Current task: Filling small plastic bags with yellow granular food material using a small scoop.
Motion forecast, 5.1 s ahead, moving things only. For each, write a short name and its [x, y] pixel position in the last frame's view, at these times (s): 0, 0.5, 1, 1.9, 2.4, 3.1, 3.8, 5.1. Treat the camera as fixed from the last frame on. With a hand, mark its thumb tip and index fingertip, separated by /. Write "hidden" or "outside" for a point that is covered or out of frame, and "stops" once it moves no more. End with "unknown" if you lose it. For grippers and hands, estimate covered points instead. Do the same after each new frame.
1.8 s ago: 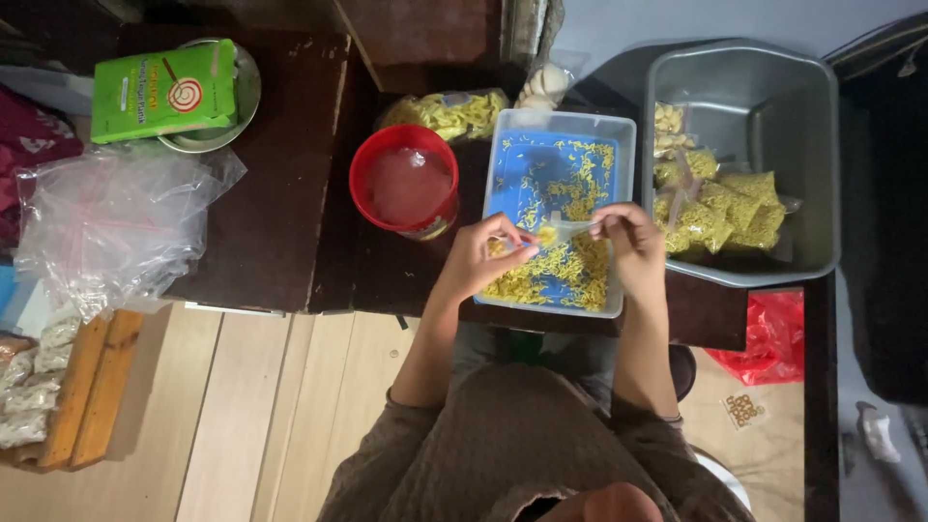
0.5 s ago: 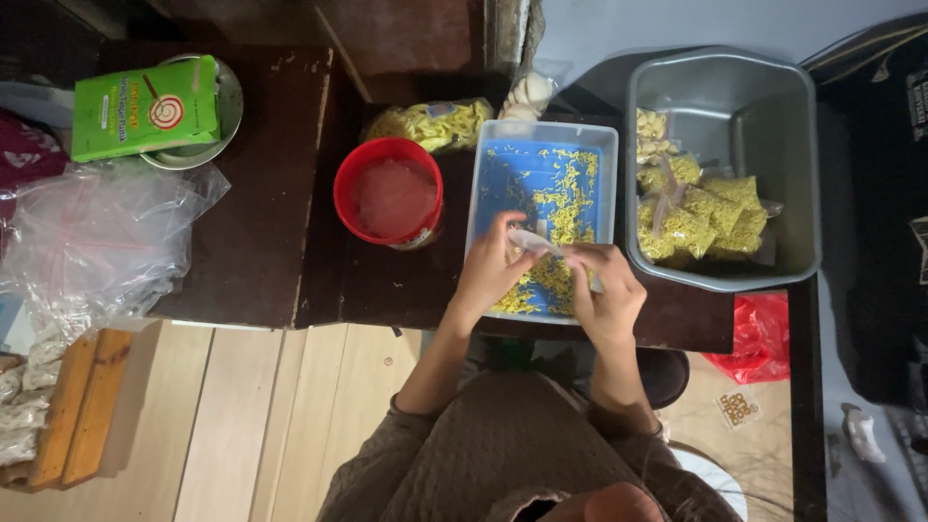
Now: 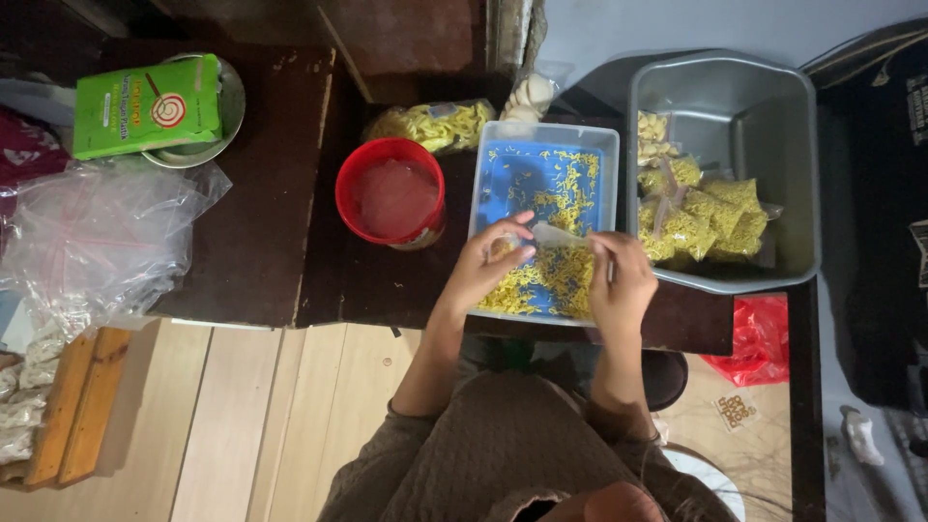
small translucent plastic spoon: [566, 238] [537, 271] [545, 258] [554, 239] [555, 242] [556, 245] [547, 242] [520, 269]
small clear zip bag: [508, 255] [498, 259] [492, 261] [520, 266] [500, 277] [484, 271] [517, 268] [480, 261]
left hand: [534, 252]/[532, 239] [495, 225]/[505, 211] [501, 242]/[499, 237] [547, 283]/[536, 262] [515, 281]/[517, 267] [507, 267]/[501, 254] [545, 282]/[540, 263] [480, 229]/[482, 221]
right hand: [605, 243]/[593, 236] [551, 273]/[538, 261] [583, 254]/[566, 240] [603, 246]/[583, 240] [554, 254]/[532, 252] [601, 241]/[579, 224] [600, 244]/[577, 240] [546, 263]/[525, 251]

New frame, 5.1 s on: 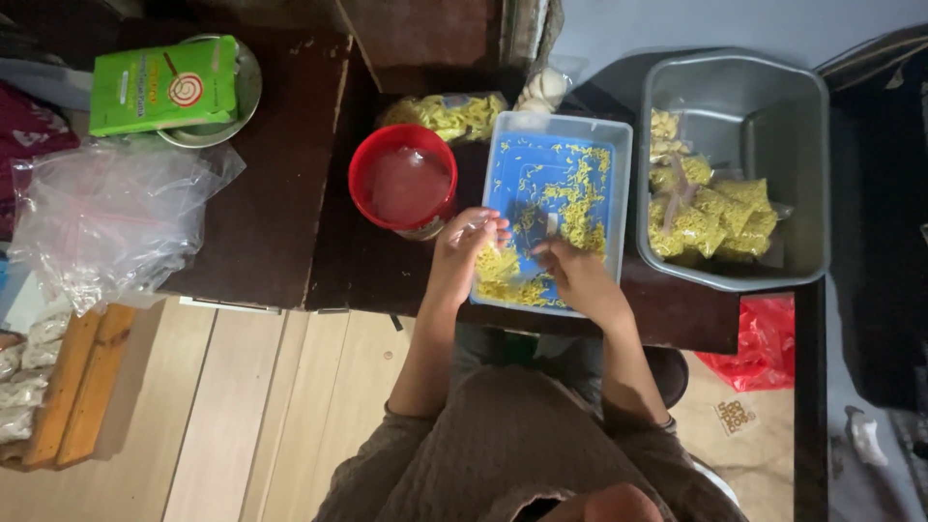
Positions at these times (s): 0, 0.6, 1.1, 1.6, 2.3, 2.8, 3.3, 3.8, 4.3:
small translucent plastic spoon: [531, 267] [553, 248] [574, 230] [553, 240] [564, 230] [528, 280] [520, 280] [558, 244] [574, 235]
small clear zip bag: [492, 257] [491, 259] [520, 261] [523, 261] [509, 267] [497, 263] [494, 264] [494, 260] [531, 258]
left hand: [493, 225]/[496, 217] [497, 229]/[495, 223] [547, 274]/[543, 261] [548, 268]/[548, 260] [524, 258]/[516, 235] [507, 240]/[500, 223] [503, 235]/[503, 236] [518, 248]/[515, 240] [555, 280]/[551, 265]
right hand: [557, 261]/[537, 249] [566, 255]/[548, 241] [627, 227]/[606, 215] [600, 242]/[577, 239] [612, 239]/[595, 228] [549, 268]/[536, 272] [550, 267]/[536, 267] [592, 239]/[581, 229] [622, 232]/[605, 229]

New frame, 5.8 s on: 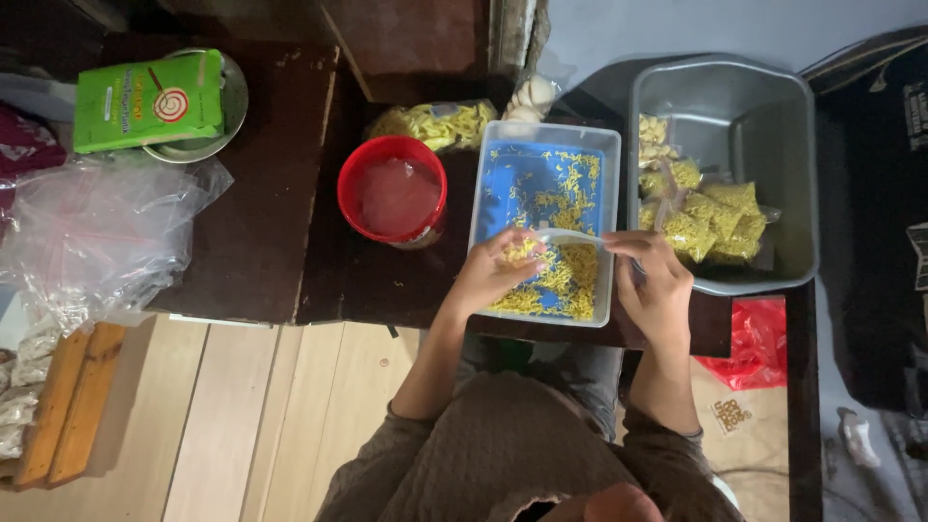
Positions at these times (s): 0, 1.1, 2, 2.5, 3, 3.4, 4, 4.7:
small translucent plastic spoon: [571, 235] [554, 251] [549, 242] [560, 238] [571, 233] [554, 219] [578, 205] hidden
small clear zip bag: [521, 255] [521, 263] [499, 261] [481, 259] [495, 256] [522, 244] [510, 253] [535, 265]
left hand: [545, 268]/[539, 235] [551, 272]/[548, 259] [507, 237]/[517, 233] [499, 238]/[495, 237] [532, 262]/[522, 258] [545, 260]/[544, 246] [534, 241]/[541, 232] [548, 264]/[559, 239]
right hand: [625, 247]/[606, 247] [588, 264]/[580, 274] [581, 242]/[571, 232] [544, 260]/[531, 249] [610, 228]/[599, 213] [599, 216]/[590, 209] [634, 219]/[622, 212] [541, 268]/[536, 255]

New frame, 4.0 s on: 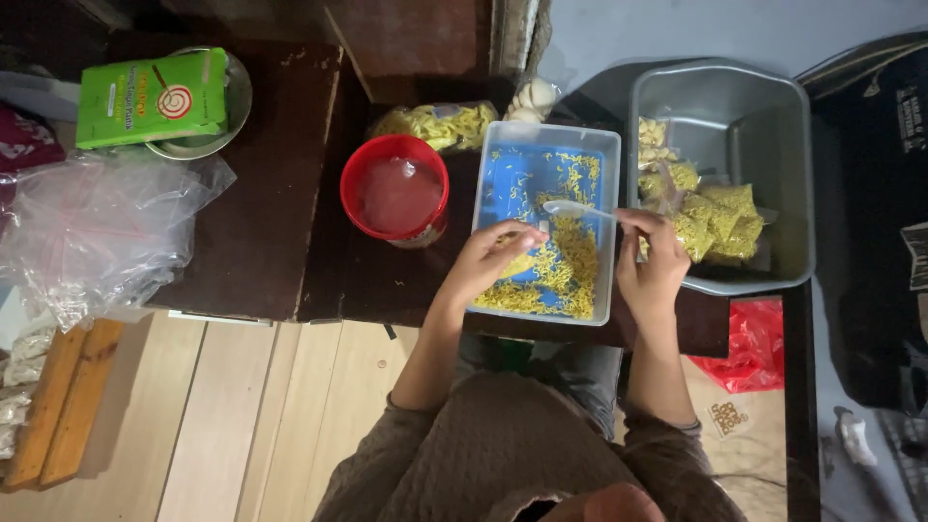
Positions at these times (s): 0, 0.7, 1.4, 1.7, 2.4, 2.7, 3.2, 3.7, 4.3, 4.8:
small clear zip bag: [512, 257] [537, 269] [539, 271] [541, 271] [541, 271] [550, 271] [712, 233] [712, 259] stops
small clear zip bag: hidden hidden hidden hidden hidden hidden hidden hidden [491, 187] [550, 242]
left hand: [536, 245]/[543, 236] [550, 268]/[561, 243] [538, 257]/[537, 258] [542, 257]/[543, 254] [537, 261]/[522, 264] [535, 267]/[529, 268] [383, 208]/[384, 173] [397, 182]/[396, 183] [467, 213]/[470, 208] [531, 251]/[526, 247]
right hand: [635, 224]/[623, 217] [542, 272]/[537, 259] [556, 262]/[557, 262] [556, 264]/[556, 261] [554, 264]/[555, 265] [563, 261]/[566, 262] [727, 249]/[733, 255] [742, 277]/[738, 259] [566, 251]/[579, 219] [549, 259]/[571, 238]

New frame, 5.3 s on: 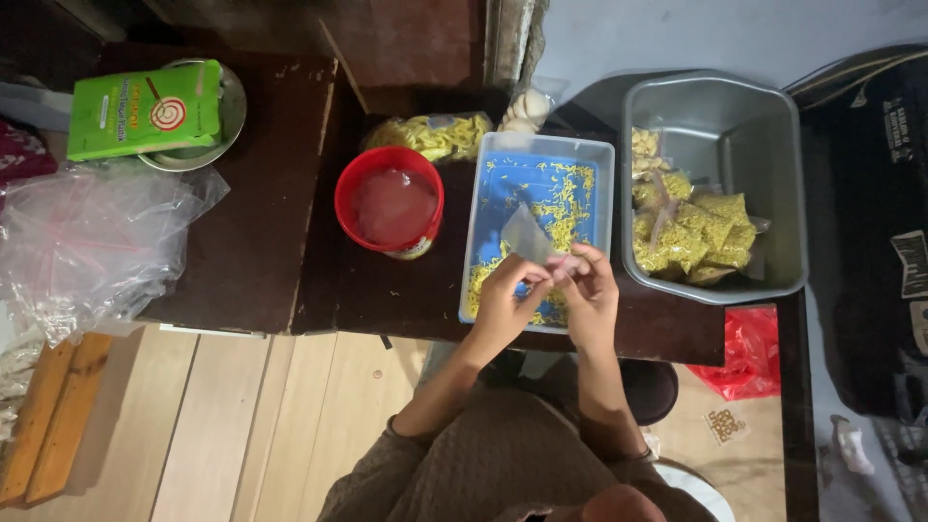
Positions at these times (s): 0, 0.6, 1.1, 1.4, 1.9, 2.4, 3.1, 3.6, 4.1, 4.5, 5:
small translucent plastic spoon: hidden hidden hidden hidden hidden [512, 240] [504, 286] [559, 249] [549, 247] [562, 299] [522, 296]
small clear zip bag: [531, 238] [529, 243] [540, 277] [523, 272] [444, 256] [425, 257] [444, 262] [487, 253] [523, 260] [476, 251] [445, 257]
left hand: [551, 278]/[546, 279] [565, 292]/[559, 281] [537, 295]/[555, 246] [534, 291]/[538, 237] [477, 273]/[454, 216] [453, 260]/[438, 216] [475, 269]/[455, 238] [503, 261]/[496, 226] [545, 269]/[537, 225] [465, 242]/[451, 200] [437, 241]/[427, 205]
right hand: [553, 269]/[572, 243] [561, 270]/[562, 263] [540, 288]/[545, 255] [551, 267]/[553, 243] [542, 280]/[546, 269] [533, 253]/[534, 240] [522, 277]/[524, 285] [592, 252]/[580, 245] [581, 245]/[576, 239] [587, 277]/[578, 275] [538, 282]/[533, 282]

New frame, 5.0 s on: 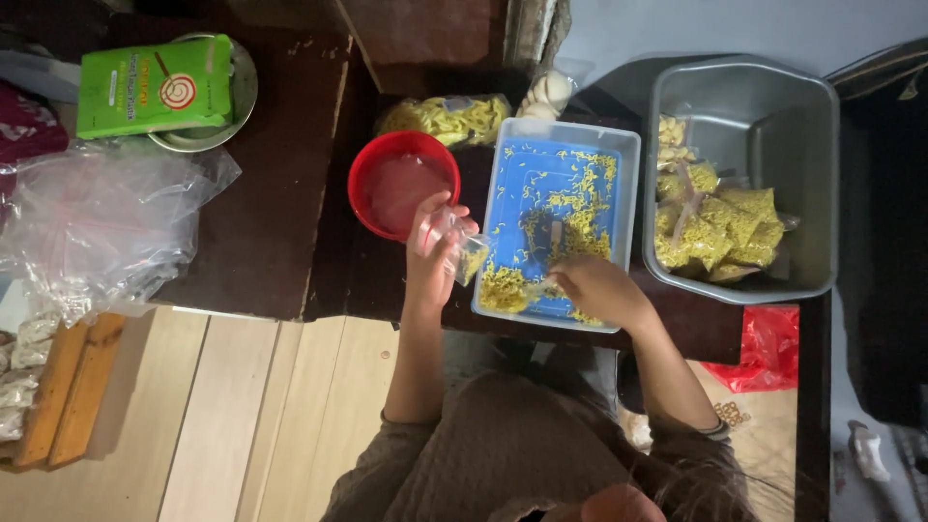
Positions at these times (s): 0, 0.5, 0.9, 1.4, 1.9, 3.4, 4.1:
small translucent plastic spoon: [539, 289] [577, 249] [571, 241] [569, 217] [530, 272] [565, 229] hidden
small clear zip bag: [463, 248] [503, 250] [544, 247] [506, 236] [454, 249] [540, 241] [490, 235]
left hand: [455, 231]/[445, 194] [527, 260]/[512, 212] [564, 255]/[559, 208] [530, 240]/[512, 200] [431, 249]/[444, 211] [550, 239]/[545, 213] [497, 219]/[495, 198]
right hand: [556, 276]/[551, 275] [604, 246]/[599, 241] [602, 238]/[594, 236] [626, 243]/[608, 231] [550, 261]/[534, 261] [596, 234]/[590, 231] [614, 233]/[612, 237]

